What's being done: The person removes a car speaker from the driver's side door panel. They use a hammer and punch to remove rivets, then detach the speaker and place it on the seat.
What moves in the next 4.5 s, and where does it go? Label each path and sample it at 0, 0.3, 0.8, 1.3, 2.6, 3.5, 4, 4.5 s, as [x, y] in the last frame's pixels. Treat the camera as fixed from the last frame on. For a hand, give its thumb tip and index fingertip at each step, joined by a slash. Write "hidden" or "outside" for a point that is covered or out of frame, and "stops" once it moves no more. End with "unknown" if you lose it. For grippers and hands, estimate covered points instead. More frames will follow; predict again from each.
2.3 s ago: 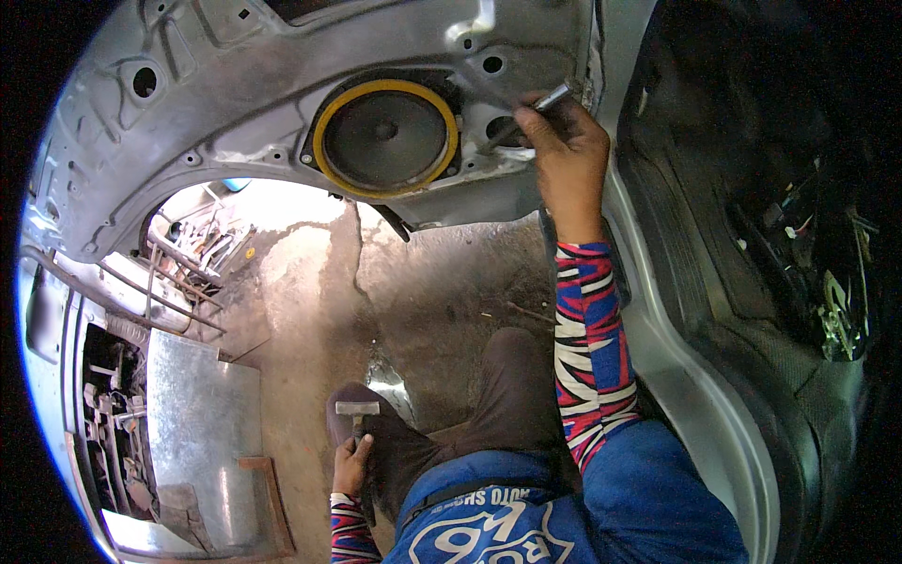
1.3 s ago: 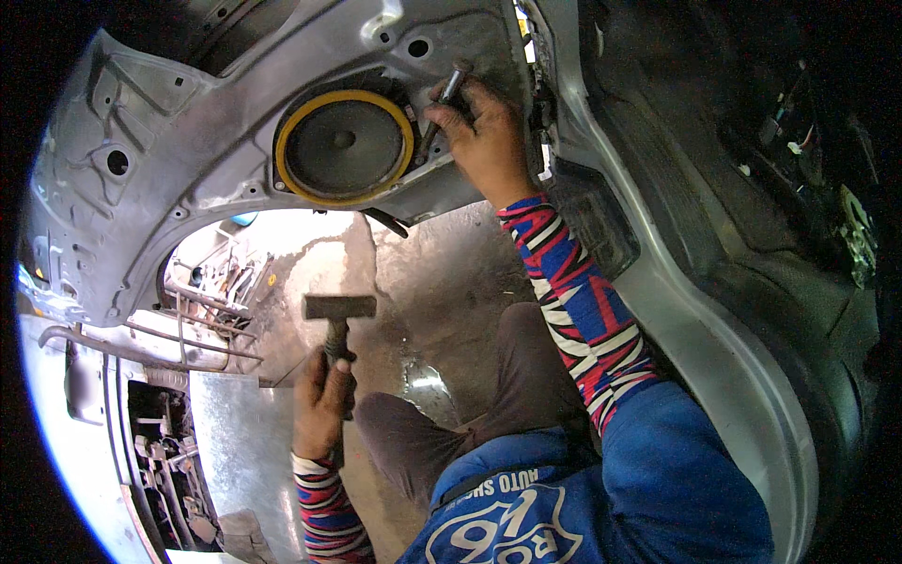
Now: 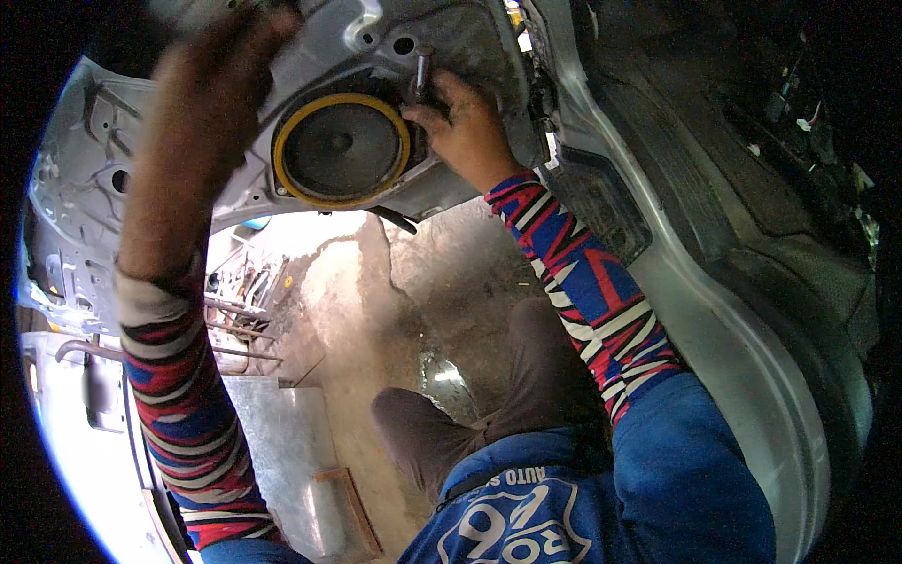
small metal hammer with dark handle: [271, 20] [348, 36] [284, 32] [185, 204] hidden [208, 142] [210, 169] hidden
steel punch (chisel): [421, 87] [417, 91] [413, 91] [405, 91] stops
left hand: [263, 73]/[270, 47] [303, 85]/[331, 54] [267, 62]/[267, 43] [216, 43]/outside [249, 81]/[264, 47] [226, 32]/[218, 23] [255, 71]/[266, 39] [307, 49]/[324, 11]

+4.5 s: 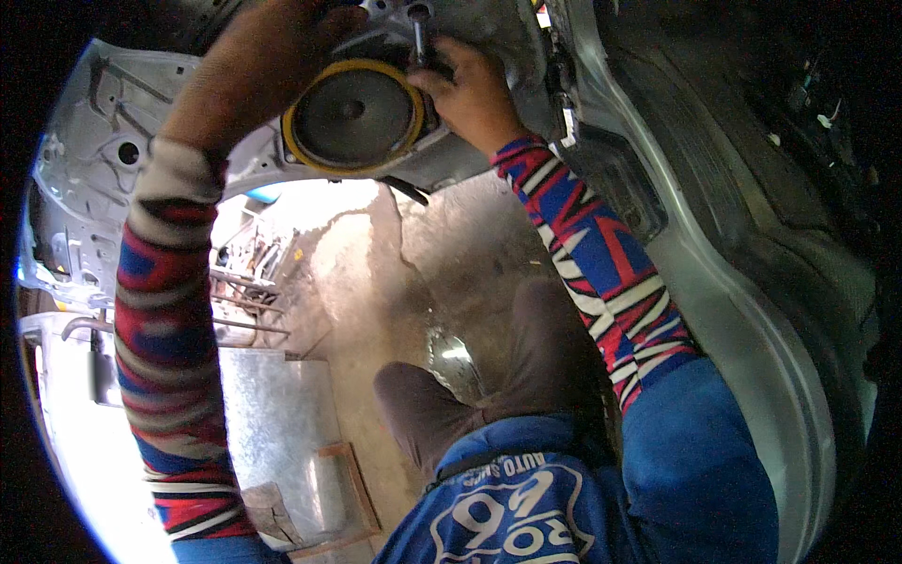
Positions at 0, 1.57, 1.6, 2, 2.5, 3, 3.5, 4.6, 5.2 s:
small metal hammer with dark handle: hidden [446, 425] [449, 424] [459, 432] [455, 427] [453, 429] [301, 282] [296, 151] [437, 409]
steel punch (chisel): [421, 51] [462, 127] [460, 126] [471, 122] [479, 90] [432, 81] [419, 109] [423, 124] [382, 167]
left hand: [323, 10]/outside [451, 435]/[442, 444] [453, 434]/[443, 443] [465, 442]/[457, 457] [456, 433]/[451, 454] [456, 439]/[450, 451] [326, 325]/[328, 307] [316, 187]/[310, 202] [434, 427]/[426, 413]
right hand: [408, 78]/[421, 53] [437, 131]/[448, 137] [437, 130]/[449, 134] [442, 127]/[451, 131] [475, 78]/[466, 68] [427, 80]/[418, 69] [425, 112]/[409, 105] [428, 129]/[419, 111] [387, 176]/[379, 168]

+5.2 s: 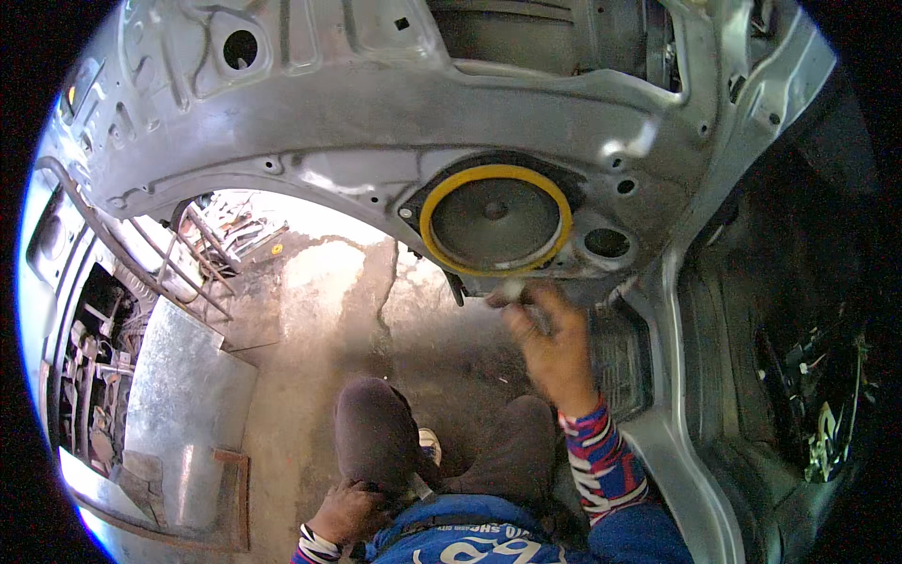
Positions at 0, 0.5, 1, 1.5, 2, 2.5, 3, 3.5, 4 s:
small metal hammer with dark handle: [404, 496] [415, 506] [426, 516] [426, 516] [426, 516] [426, 516] [426, 516] [426, 516] [408, 512]
steel punch (chisel): [507, 293] [378, 348] [383, 286] [395, 272] [394, 266] [382, 290] [382, 377] [371, 377] [432, 161]
left hand: [395, 511]/[386, 493] [383, 352]/[410, 359] [382, 305]/[380, 294] [391, 289]/[390, 276] [389, 283]/[389, 269] [379, 304]/[376, 290] [375, 399]/[377, 385] [363, 389]/[359, 372] [394, 532]/[383, 529]
right hand: [510, 305]/[502, 290] [446, 395]/[418, 374] [550, 216]/[584, 198] [559, 220]/[581, 207] [563, 214]/[594, 172] [560, 216]/[583, 172] [563, 214]/[587, 178] [408, 370]/[383, 350] [404, 182]/[410, 168]

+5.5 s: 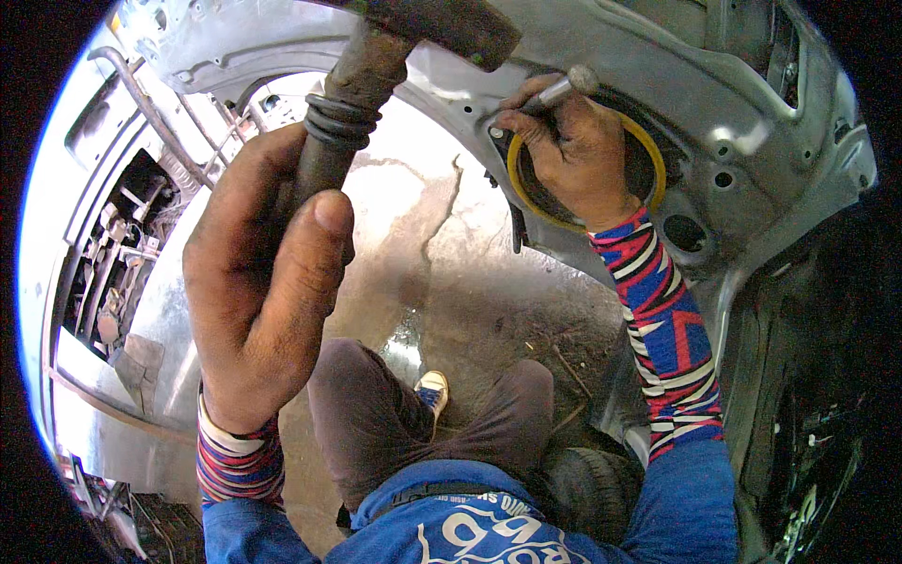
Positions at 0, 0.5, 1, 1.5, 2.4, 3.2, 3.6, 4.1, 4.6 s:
small metal hammer with dark handle: [342, 116] [340, 70] [396, 68] [361, 3] outside [321, 62] [340, 79] [320, 1] [273, 231]
steel punch (chisel): [543, 99] [512, 103] [505, 106] [508, 96] [510, 80] [483, 92] [494, 89] [504, 81] [508, 73]
left hand: [336, 194]/[319, 139] [334, 165]/[305, 69] [331, 133]/[342, 30] [324, 74]/outside [329, 61]/outside [304, 127]/[307, 13] [328, 111]/[324, 36] [307, 33]/outside outside
right hand: [510, 112]/[520, 100] [488, 118]/[505, 107] [483, 123]/[498, 97] [483, 118]/[497, 86] [484, 108]/[501, 81] [467, 116]/[483, 82] [473, 113]/[492, 88] [483, 105]/[505, 81] [485, 102]/[512, 77]

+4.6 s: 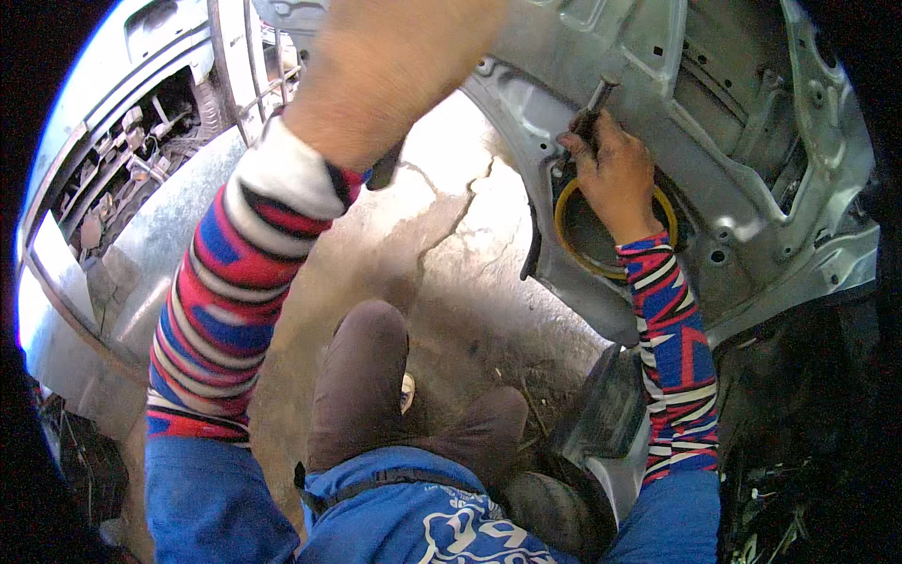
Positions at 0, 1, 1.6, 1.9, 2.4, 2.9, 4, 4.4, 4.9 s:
small metal hammer with dark handle: [383, 166] hidden hidden [590, 33] [514, 43] [417, 71] [442, 35] [371, 369] [400, 413]
steel punch (chisel): [586, 120] [599, 127] [596, 123] [598, 125] [591, 124] [584, 121] [578, 121] [600, 130] [610, 147]
left hand: outside [575, 24]/outside outside [575, 34]/outside outside outside outside [352, 388]/[339, 383] [422, 338]/[411, 341]
right hand: [562, 137]/[587, 124] [573, 138]/[593, 132] [576, 138]/[594, 133] [580, 137]/[594, 129] [567, 137]/[586, 125] [566, 134]/[585, 129] [566, 140]/[583, 129] [581, 144]/[582, 134] [583, 153]/[584, 144]

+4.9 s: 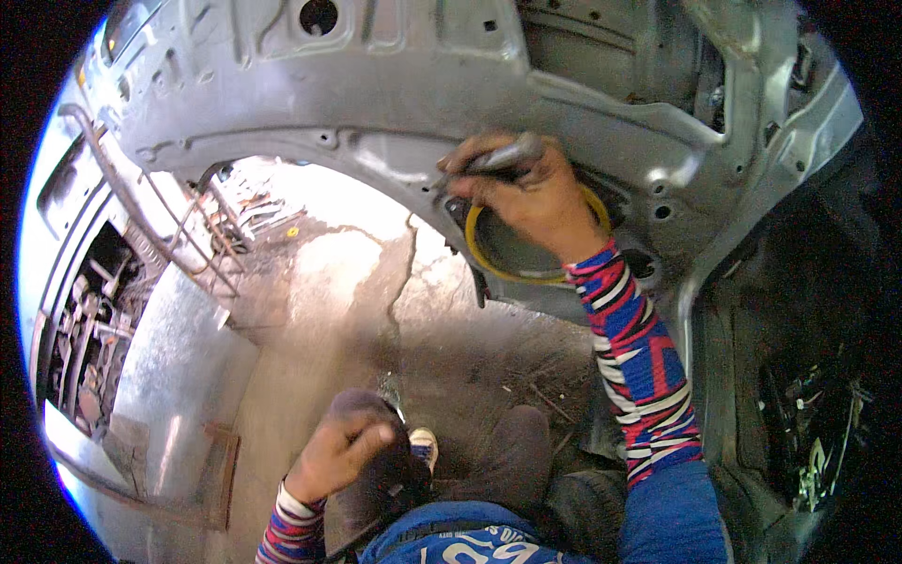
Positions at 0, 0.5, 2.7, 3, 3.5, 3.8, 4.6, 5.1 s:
steel punch (chisel): [486, 162] [482, 250] hidden hidden [435, 396] [448, 401] [478, 391] [462, 397]
round car speaker with yellow rim: [537, 228] [537, 228] [508, 378] [507, 359] [540, 369] [552, 372] [556, 399] [553, 382]
left hand: [387, 428]/[385, 427] [439, 186]/[473, 189] [438, 371]/[422, 336] [435, 370]/[412, 339] [477, 406]/[462, 366] [486, 419]/[481, 375] [517, 416]/[500, 373] [466, 342]/[486, 368]
right hand: [459, 184]/[456, 173] [471, 230]/[460, 194] [561, 433]/[595, 400] [580, 395]/[598, 377] [647, 383]/[636, 359] [648, 370]/[647, 347] [621, 391]/[610, 361] [631, 366]/[615, 354]

